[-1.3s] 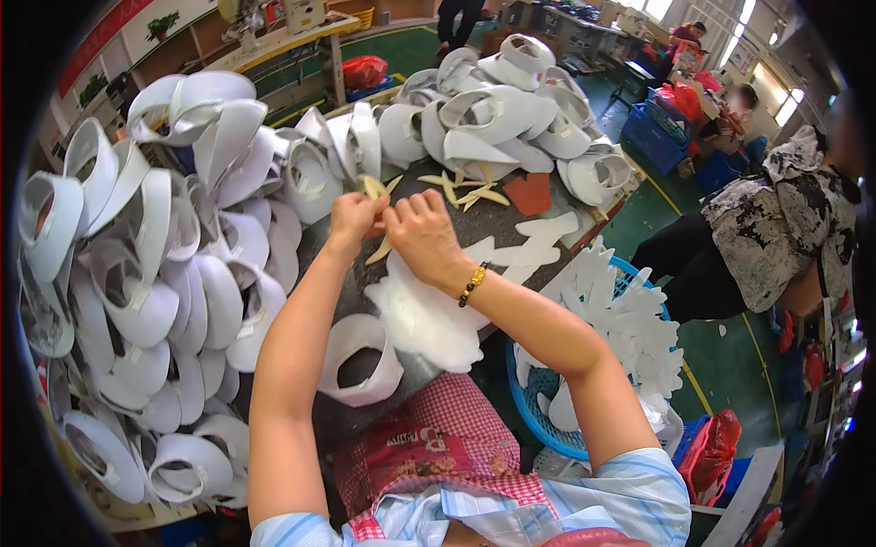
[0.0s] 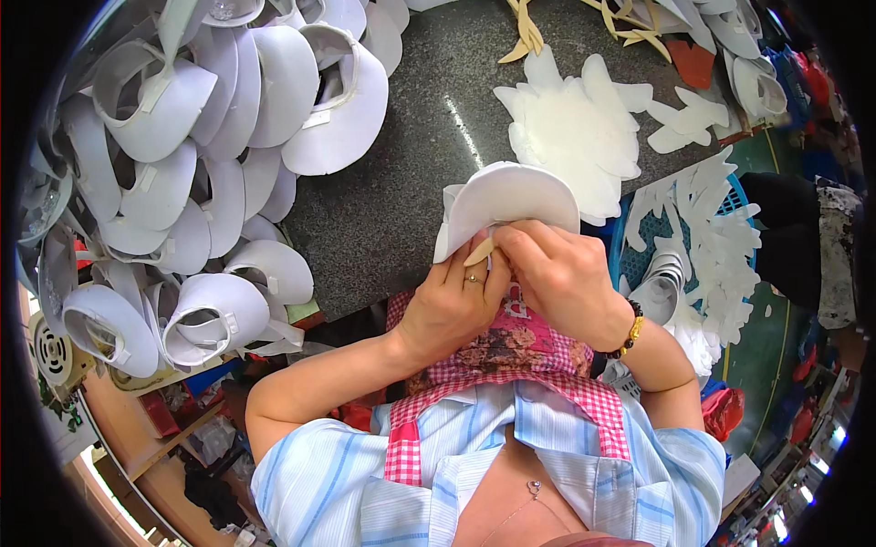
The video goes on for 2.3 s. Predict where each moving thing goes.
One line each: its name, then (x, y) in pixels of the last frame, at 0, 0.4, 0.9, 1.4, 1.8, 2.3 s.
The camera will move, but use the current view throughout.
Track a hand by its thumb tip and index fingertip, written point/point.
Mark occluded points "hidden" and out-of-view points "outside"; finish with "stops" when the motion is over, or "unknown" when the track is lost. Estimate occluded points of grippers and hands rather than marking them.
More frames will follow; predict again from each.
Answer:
white shoe upper: (506, 208) (527, 174) (507, 201) (510, 210) (507, 212) (498, 220)
tan adhesive strip: (480, 252) (496, 207) (494, 233) (497, 232) (488, 237) (481, 248)
left hand: (489, 277)/(491, 245) (499, 264)/(500, 252) (488, 277)/(495, 237) (490, 276)/(491, 238) (497, 285)/(493, 242) (491, 296)/(489, 272)
right hand: (515, 262)/(507, 238) (537, 224)/(525, 196) (522, 236)/(518, 222) (524, 242)/(519, 220) (522, 258)/(508, 222) (519, 265)/(501, 228)

